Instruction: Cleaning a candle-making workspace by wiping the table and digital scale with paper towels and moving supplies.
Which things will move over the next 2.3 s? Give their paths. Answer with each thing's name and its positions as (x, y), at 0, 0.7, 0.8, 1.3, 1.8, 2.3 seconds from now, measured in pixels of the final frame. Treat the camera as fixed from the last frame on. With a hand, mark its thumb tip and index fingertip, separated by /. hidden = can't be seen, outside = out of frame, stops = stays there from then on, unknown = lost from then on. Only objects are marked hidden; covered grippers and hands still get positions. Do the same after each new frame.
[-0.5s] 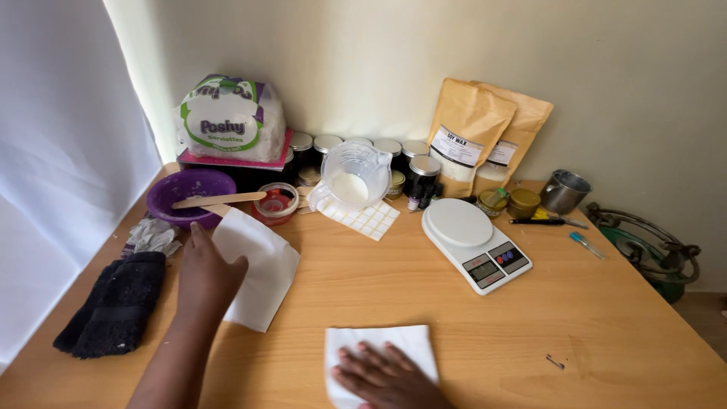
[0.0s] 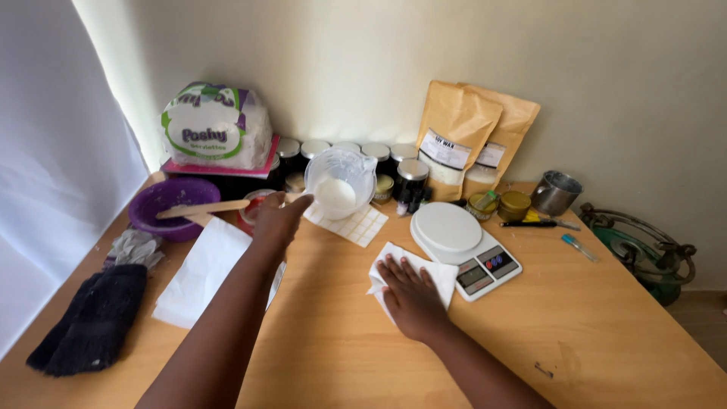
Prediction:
folded white paper towel: (412, 284) (346, 311) (332, 329) (313, 343) stops
clear plastic measuring jug: (340, 184) (314, 150) (300, 142) (239, 167) (320, 226) (340, 222)
sheet of white label stickers: (349, 220) (349, 220) (349, 220) (337, 207) (366, 141) (187, 215)
left hand: (309, 197)/(283, 195) (284, 156)/(292, 177) (266, 152)/(271, 177) (205, 191)/(208, 219) (292, 230)/(289, 249) (220, 206)/(217, 213)
right hand: (387, 288)/(380, 262) (321, 336)/(306, 301) (306, 363)/(293, 321) (357, 247)/(363, 238) (394, 178)/(387, 183) (268, 251)/(261, 235)

